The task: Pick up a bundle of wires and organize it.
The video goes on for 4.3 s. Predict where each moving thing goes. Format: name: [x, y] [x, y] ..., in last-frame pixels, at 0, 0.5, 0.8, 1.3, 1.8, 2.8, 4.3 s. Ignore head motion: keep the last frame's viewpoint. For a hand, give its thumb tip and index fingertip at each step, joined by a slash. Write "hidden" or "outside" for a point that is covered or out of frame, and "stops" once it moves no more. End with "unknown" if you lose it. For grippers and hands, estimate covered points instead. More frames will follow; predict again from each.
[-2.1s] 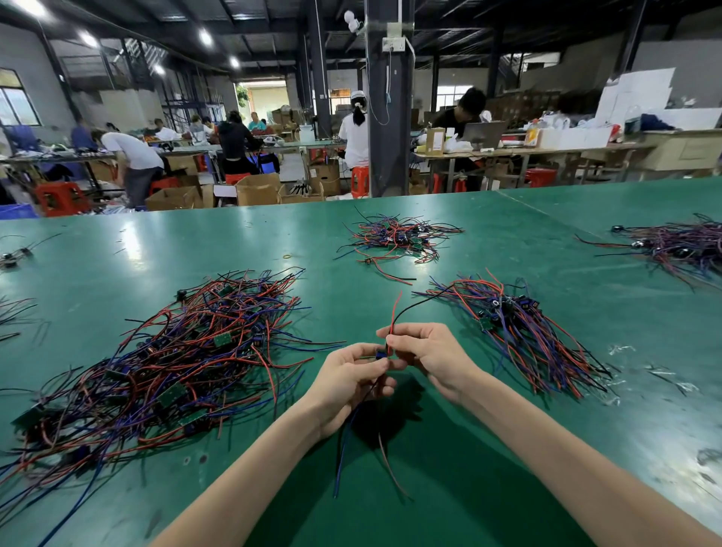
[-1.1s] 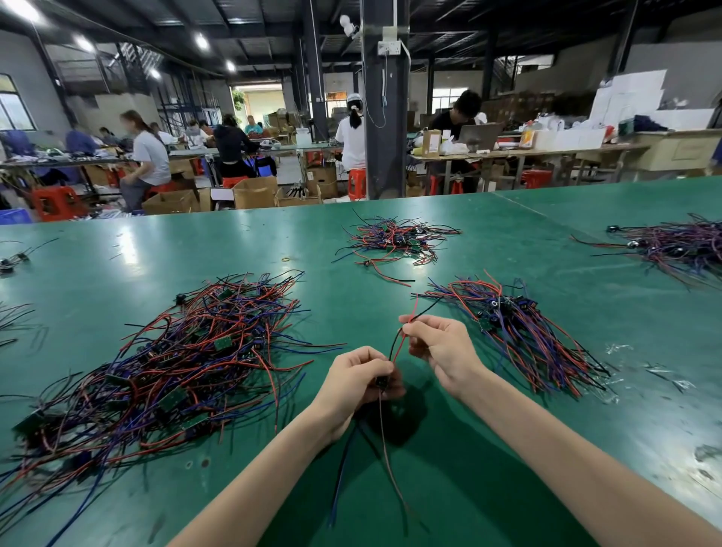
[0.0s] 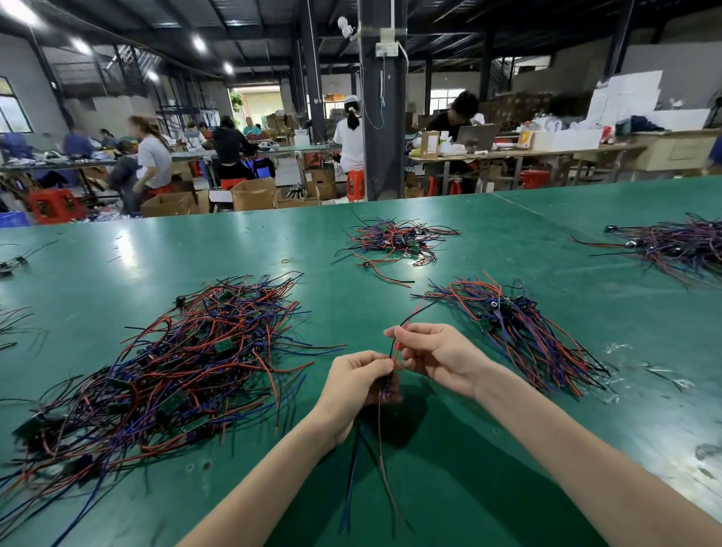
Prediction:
small circuit module with red, black and blue wires: [384, 382] [386, 391] [386, 390] [401, 401] [405, 410] [398, 393] [414, 419]
left hand: [391, 364]/[402, 369] [403, 376]/[408, 384] [401, 376]/[407, 384] [417, 385]/[420, 395] [420, 394]/[421, 404] [411, 382]/[417, 394] [426, 401]/[433, 412]
right hand: [391, 336]/[384, 338] [413, 316]/[415, 324] [423, 318]/[423, 327] [417, 321]/[410, 322] [409, 325]/[404, 326] [407, 330]/[400, 320] [425, 311]/[422, 327]

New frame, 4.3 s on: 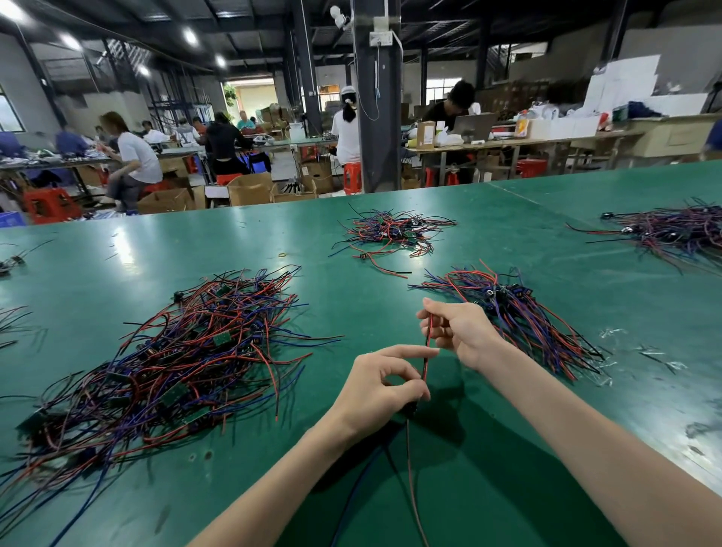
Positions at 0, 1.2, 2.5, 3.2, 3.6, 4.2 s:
small circuit module with red, black and blue wires: [411, 406] [396, 386] [402, 397] [404, 397] [375, 362] [360, 332]
left hand: [422, 388]/[429, 398] [407, 371]/[415, 379] [414, 387]/[419, 394] [415, 387]/[421, 396] [379, 347]/[390, 354] [369, 334]/[372, 322]
right hand: [420, 301]/[418, 317] [423, 303]/[423, 311] [421, 298]/[420, 315] [421, 300]/[420, 317] [409, 295]/[399, 318] [364, 352]/[366, 357]

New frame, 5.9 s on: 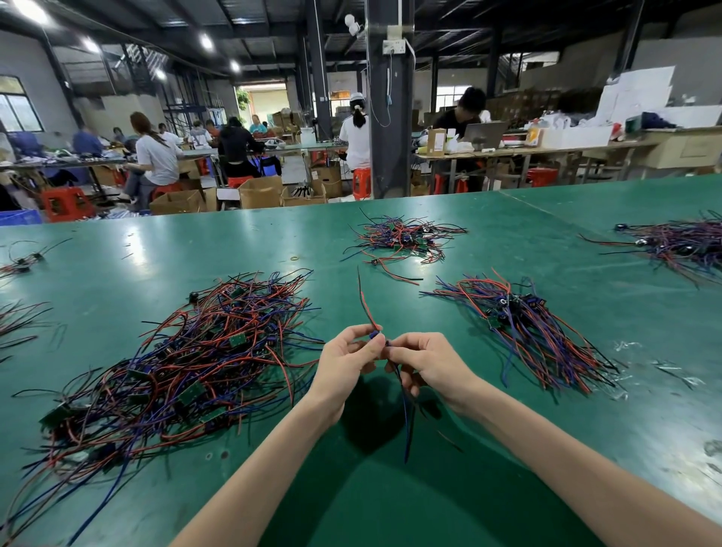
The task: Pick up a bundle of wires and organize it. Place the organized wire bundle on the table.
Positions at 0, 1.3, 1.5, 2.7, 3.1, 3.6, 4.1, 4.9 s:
small circuit module with red, black and blue wires: hidden [271, 335] [266, 328] [382, 316] [394, 367] [388, 374] [395, 368] [387, 362]
right hand: [381, 350]/[382, 357] [269, 345]/[264, 326] [258, 312]/[261, 311] [390, 243]/[388, 244] [383, 317]/[377, 321] [373, 360]/[380, 365] [384, 338]/[381, 345] [388, 328]/[390, 328]

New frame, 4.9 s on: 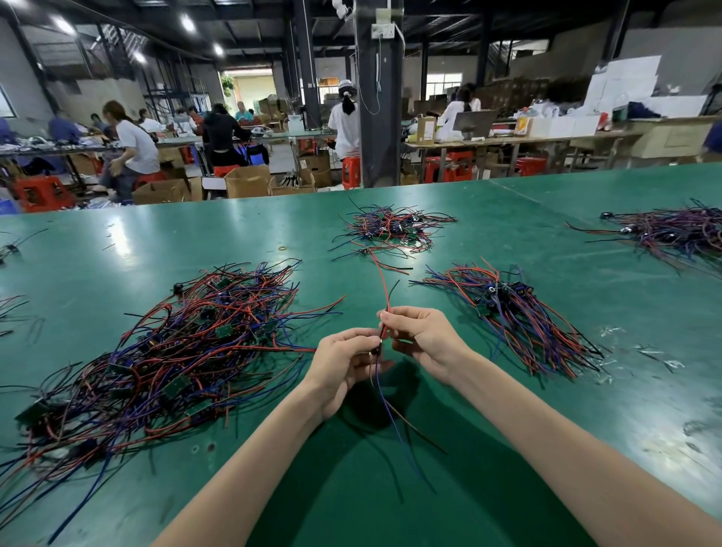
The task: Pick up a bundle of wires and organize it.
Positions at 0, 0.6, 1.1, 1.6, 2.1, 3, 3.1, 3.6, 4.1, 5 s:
small circuit module with red, black and blue wires: [376, 351] [378, 353] [381, 360] [381, 362] [376, 367] [388, 378] [389, 378] [386, 369] [393, 377] [388, 367]
left hand: [378, 342]/[386, 337] [383, 345]/[387, 343] [388, 350]/[389, 352] [389, 349]/[391, 352] [384, 354]/[384, 361] [399, 366]/[388, 377] [399, 361]/[385, 372] [389, 351]/[386, 361] [402, 361]/[390, 374] [393, 350]/[389, 360]
right hand: [377, 317]/[379, 317] [372, 325]/[376, 323] [371, 330]/[374, 328] [370, 338]/[368, 333] [367, 326]/[376, 328] [411, 301]/[417, 303] [412, 301]/[416, 303] [373, 336]/[374, 339] [394, 319]/[402, 323] [376, 328]/[378, 342]

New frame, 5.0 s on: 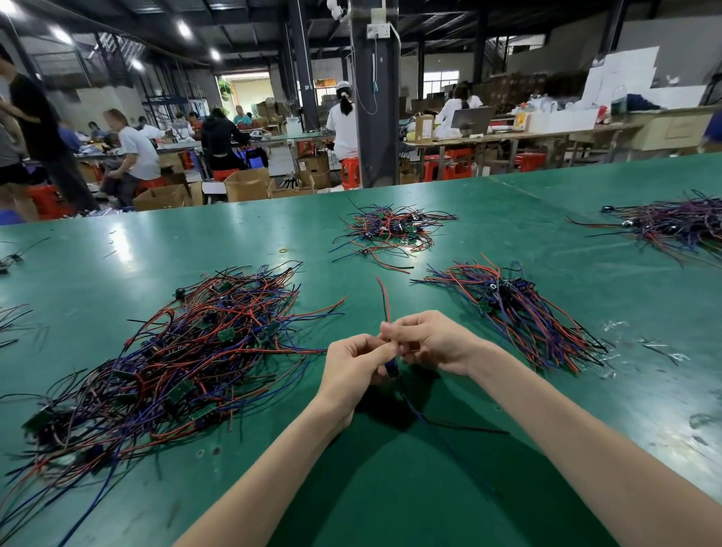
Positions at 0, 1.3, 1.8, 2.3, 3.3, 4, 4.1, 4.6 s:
small circuit module with red, black and blue wires: [391, 367] [400, 380] [404, 379] [390, 369] [432, 404] [383, 360] [385, 362] [409, 385]
left hand: [395, 349]/[392, 359] [410, 364]/[400, 376] [413, 359]/[404, 375] [394, 349]/[389, 362] [450, 387]/[440, 398] [389, 340]/[391, 348] [390, 344]/[387, 354] [419, 365]/[405, 383]
right hand: [378, 327]/[381, 342] [417, 304]/[421, 309] [416, 296]/[419, 307] [375, 339]/[385, 343] [445, 291]/[451, 299] [369, 327]/[374, 338] [373, 326]/[379, 332] [411, 300]/[419, 309]

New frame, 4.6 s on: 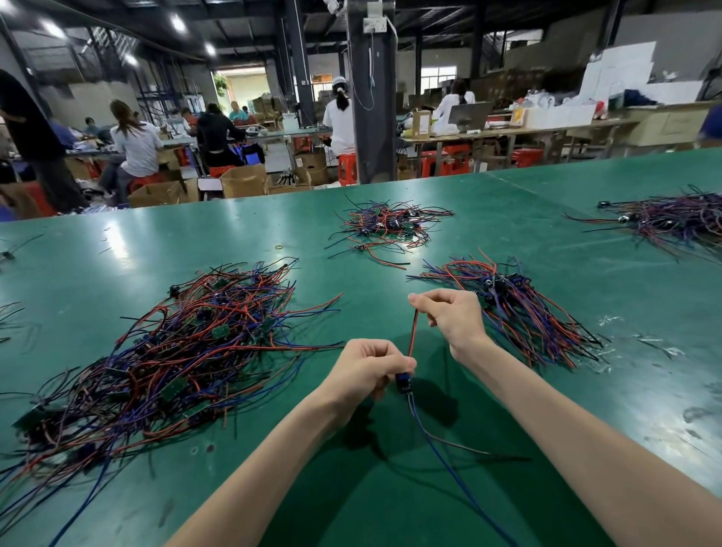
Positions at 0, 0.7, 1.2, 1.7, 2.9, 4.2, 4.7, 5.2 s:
small circuit module with red, black and blue wires: [404, 381] [349, 333] [355, 320] [349, 320] [337, 308] [341, 313] [298, 295] [272, 291]
left hand: [414, 361]/[400, 379] [348, 310]/[352, 319] [364, 329]/[366, 311] [362, 329]/[358, 308] [351, 315]/[342, 303] [358, 322]/[349, 312] [316, 301]/[304, 289] [292, 295]/[281, 286]
right hand: [407, 296]/[414, 305] [355, 344]/[358, 350] [360, 338]/[358, 342] [359, 340]/[361, 361] [354, 333]/[351, 353] [355, 334]/[354, 347] [351, 348]/[352, 364] [352, 363]/[350, 376]

